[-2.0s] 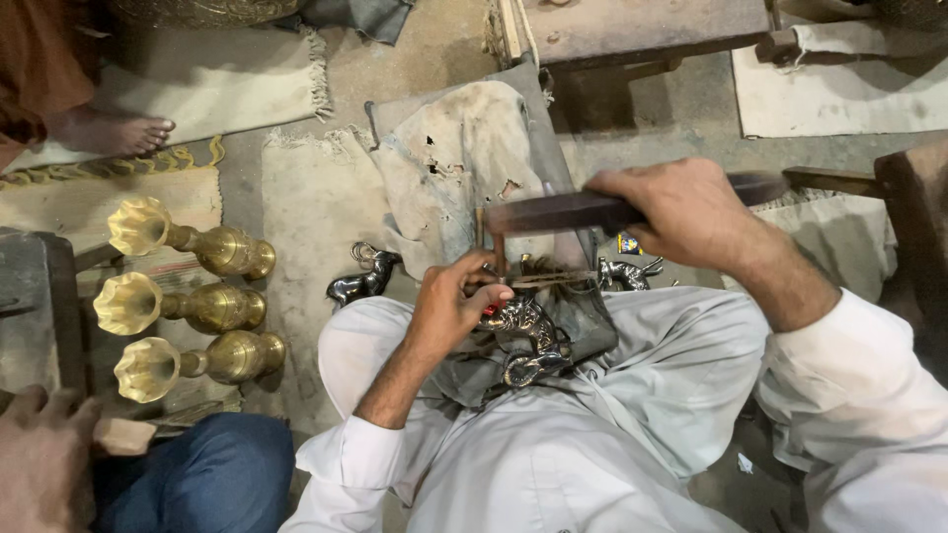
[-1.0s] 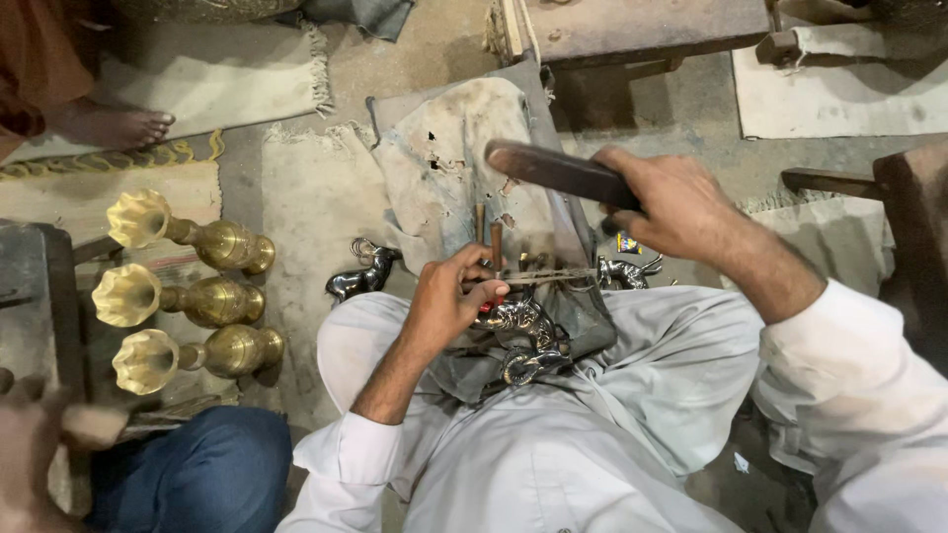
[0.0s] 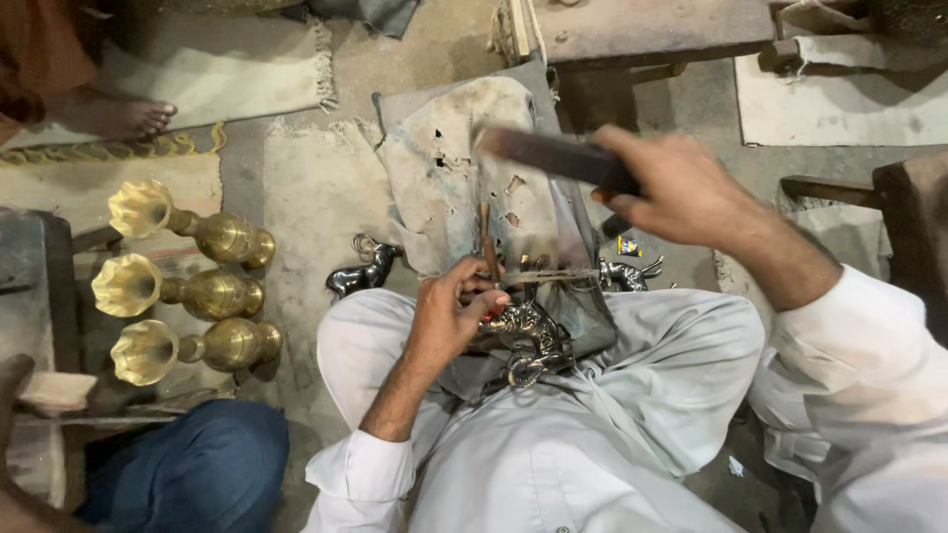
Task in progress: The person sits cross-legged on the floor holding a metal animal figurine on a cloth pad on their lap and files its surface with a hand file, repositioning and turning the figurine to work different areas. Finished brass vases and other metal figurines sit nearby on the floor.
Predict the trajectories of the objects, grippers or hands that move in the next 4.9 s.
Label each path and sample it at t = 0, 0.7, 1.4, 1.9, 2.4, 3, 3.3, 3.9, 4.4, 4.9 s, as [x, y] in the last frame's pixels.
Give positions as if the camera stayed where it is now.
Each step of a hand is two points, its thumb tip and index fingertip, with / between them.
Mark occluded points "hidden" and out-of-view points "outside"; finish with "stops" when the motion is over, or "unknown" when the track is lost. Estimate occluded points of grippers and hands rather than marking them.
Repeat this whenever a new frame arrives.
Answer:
long dark wooden mallet stick: [595, 166] [645, 217] [554, 163] [551, 156] [554, 185] [610, 178] [624, 176] [655, 201] [648, 223] [642, 240]
small brown chisel: [492, 266] [518, 279] [474, 270] [456, 278] [457, 283] [480, 273] [492, 279] [511, 283] [493, 282] [502, 291]
left hand: [501, 294]/[498, 269] [513, 304]/[519, 277] [491, 291]/[479, 277] [486, 293]/[469, 287] [488, 300]/[474, 289] [497, 298]/[486, 277] [500, 301]/[496, 279] [510, 304]/[512, 274] [495, 309]/[493, 284] [508, 314]/[503, 286]
right hand: [607, 204]/[590, 155] [660, 257]/[635, 209] [554, 188]/[531, 140] [528, 173]/[495, 157] [558, 200]/[523, 177] [607, 205]/[573, 179] [627, 207]/[616, 155] [665, 248]/[643, 206] [626, 233]/[605, 202] [650, 263]/[629, 215]

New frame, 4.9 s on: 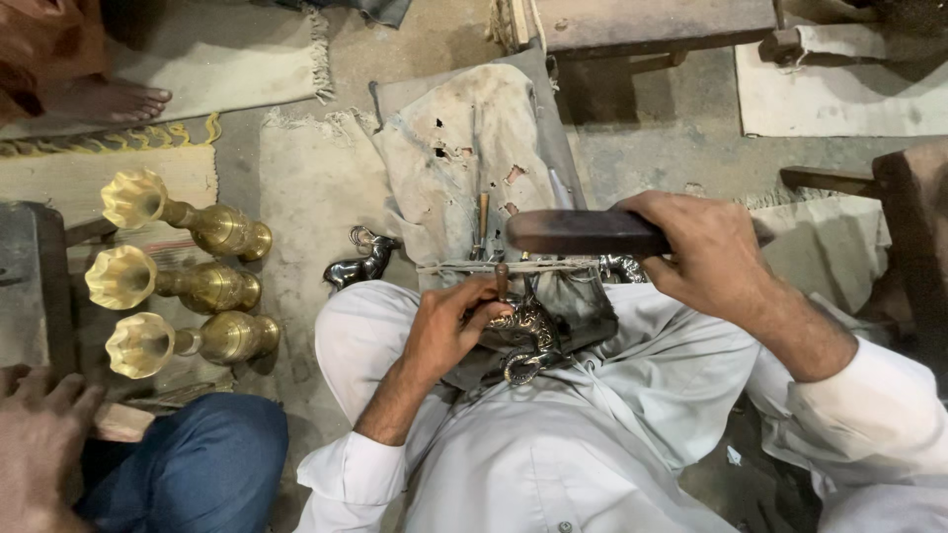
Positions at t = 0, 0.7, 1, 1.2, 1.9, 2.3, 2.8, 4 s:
long dark wooden mallet stick: [640, 232] [675, 264] [640, 295] [580, 340] [556, 314] [554, 312] [550, 308] [602, 283]
small brown chisel: [501, 284] [517, 285] [422, 280] [422, 279] [409, 266] [401, 271] [422, 289] [399, 263]
engraved dark metal deer figurine: [529, 327] [529, 327] [529, 327] [514, 318] [492, 290] [490, 292] [489, 289] [510, 280]
left hand: [506, 308]/[501, 280] [503, 308]/[513, 280] [435, 289]/[436, 273] [437, 290]/[433, 269] [438, 268]/[422, 250] [424, 270]/[405, 251] [447, 311]/[434, 262] [436, 276]/[415, 250]
right hand: [648, 256]/[627, 208] [674, 273]/[652, 237] [614, 333]/[619, 292] [560, 375]/[571, 319] [524, 324]/[528, 295] [522, 316]/[529, 298] [516, 319]/[522, 305] [588, 299]/[572, 284]

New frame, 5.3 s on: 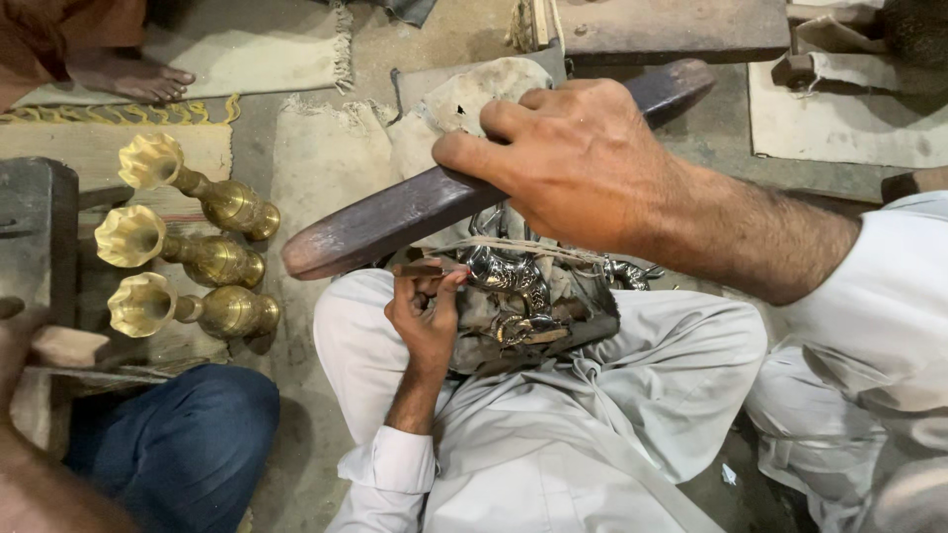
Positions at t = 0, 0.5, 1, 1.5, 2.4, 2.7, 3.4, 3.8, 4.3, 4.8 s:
long dark wooden mallet stick: [501, 169] [551, 165] [642, 183] [594, 199] [520, 192] [586, 163] [597, 177] [630, 195] [647, 235] [607, 219]
small brown chisel: [427, 271] [444, 269] [451, 277] [427, 277] [430, 279] [428, 268] [451, 270] [470, 263] [488, 281] [439, 273]
left hand: [455, 269]/[436, 258] [453, 272]/[456, 259] [448, 283]/[459, 279] [445, 276]/[437, 271] [451, 269]/[431, 261] [461, 267]/[441, 264] [454, 279]/[458, 263] [453, 278]/[466, 250] [467, 294]/[483, 273] [455, 274]/[447, 260]
right hand: [502, 173]/[454, 149] [567, 193]/[530, 142] [598, 195]/[579, 173] [580, 224]/[556, 182] [510, 197]/[491, 181] [517, 191]/[496, 169] [610, 190]/[584, 155] [618, 216]/[605, 184] [644, 245]/[625, 216] [606, 239]/[593, 194]

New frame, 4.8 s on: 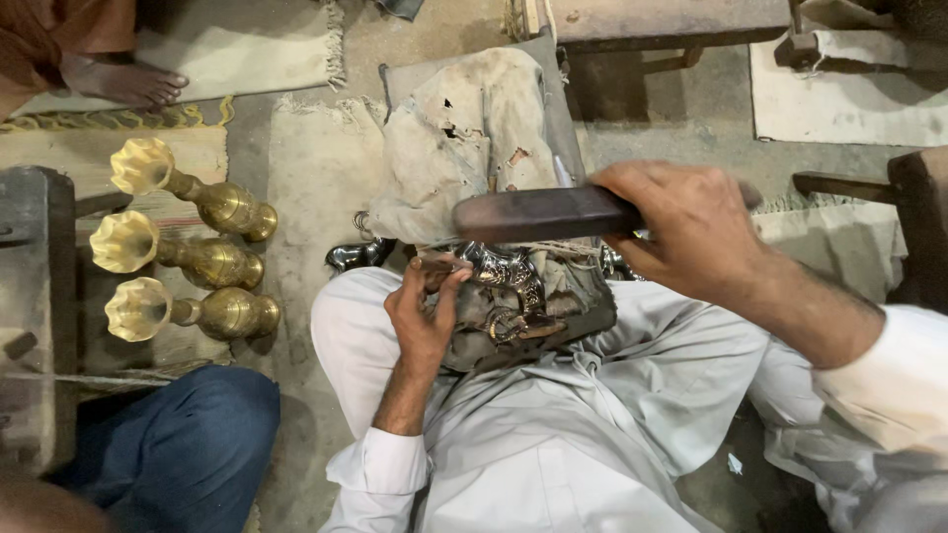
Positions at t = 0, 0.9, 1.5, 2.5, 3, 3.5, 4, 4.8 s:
long dark wooden mallet stick: [607, 209] [606, 162] [645, 172] [647, 212] [606, 217] [608, 199] [534, 194] [561, 171]
small brown chisel: [441, 266] [456, 254] [466, 246] [449, 264] [440, 264] [431, 265] [432, 262] [433, 258]
left hand: [458, 267]/[449, 253] [463, 271]/[454, 264] [468, 262]/[464, 236] [460, 272]/[455, 254] [455, 275]/[459, 267] [459, 272]/[438, 256] stops
right hand: [607, 229]/[592, 184] [539, 194]/[523, 178] [619, 193]/[599, 161] [638, 231]/[614, 192] [597, 221]/[582, 196] [595, 216]/[569, 186] [523, 189]/[503, 175] [550, 176]/[523, 158]

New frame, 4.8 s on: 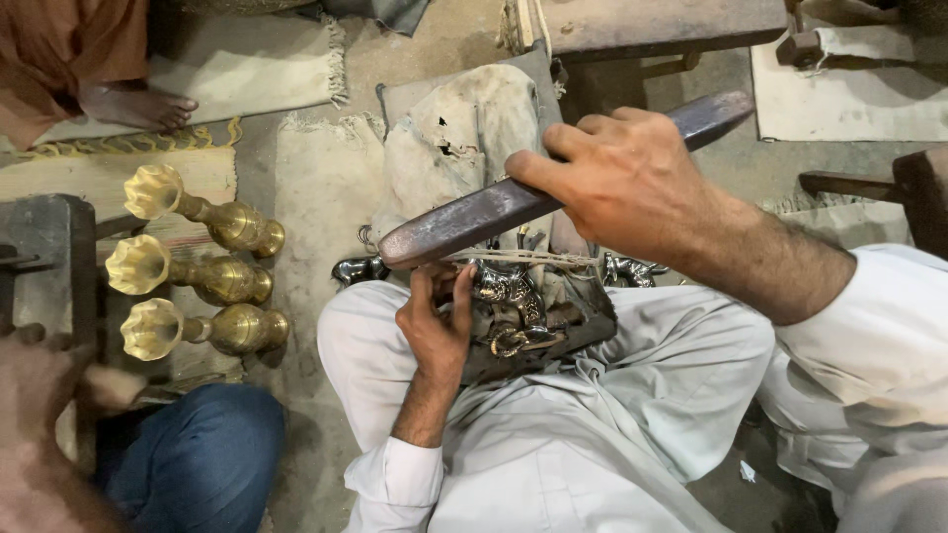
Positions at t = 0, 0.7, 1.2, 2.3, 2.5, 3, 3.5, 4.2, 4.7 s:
long dark wooden mallet stick: [566, 179] [615, 173] [635, 241] [629, 183] [640, 207] [645, 235] [645, 234] [565, 322] [560, 318]
small brown chisel: [441, 269] [488, 235] [429, 234] [486, 242] [496, 243] [510, 248] [504, 248] [440, 264] [447, 295]
engraved dark metal deer figurine: [512, 290] [512, 290] [512, 290] [512, 290] [512, 290] [512, 290] [512, 290] [504, 309] [499, 304]
left hand: [466, 270]/[449, 268] [489, 262]/[484, 230] [455, 256]/[441, 235] [495, 270]/[483, 237] [500, 272]/[493, 235] [510, 280]/[507, 246] [505, 279]/[496, 249] [451, 287]/[448, 267] [459, 319]/[451, 299]
right hand: [555, 185]/[527, 168] [626, 202]/[607, 162] [626, 266]/[613, 222] [623, 210]/[597, 164] [632, 228]/[613, 186] [641, 254]/[631, 212] [641, 250]/[622, 214] [534, 352]/[558, 282] [522, 337]/[554, 289]

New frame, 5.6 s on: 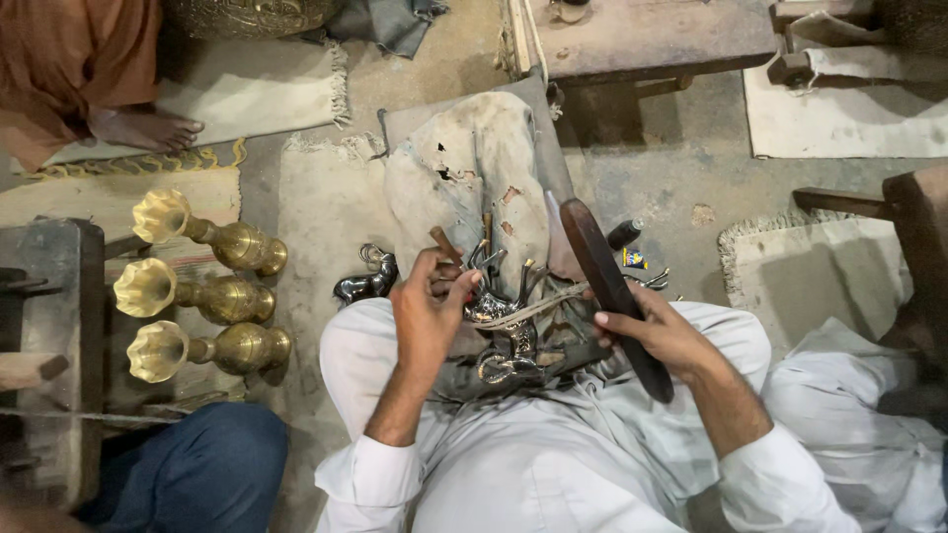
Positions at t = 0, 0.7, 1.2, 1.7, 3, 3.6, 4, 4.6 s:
long dark wooden mallet stick: [616, 299] [578, 188] [624, 191] [640, 227] [586, 169] [628, 195] [632, 204] [634, 217]
small brown chisel: [452, 255] [462, 259] [485, 254] [505, 255] [463, 250] [482, 250] [504, 248] [501, 252]
left hand: [473, 274]/[457, 259] [480, 279]/[460, 263] [496, 277]/[481, 245] [504, 286]/[500, 255] [482, 270]/[463, 251] [494, 275]/[484, 247] [497, 283]/[503, 254] [496, 286]/[501, 251]
right hand: [598, 318]/[585, 295] [570, 198]/[539, 174] [620, 209]/[588, 173] [636, 249]/[630, 213] [565, 186]/[533, 160] [623, 219]/[597, 184] [615, 236]/[626, 201] [632, 236]/[612, 197]

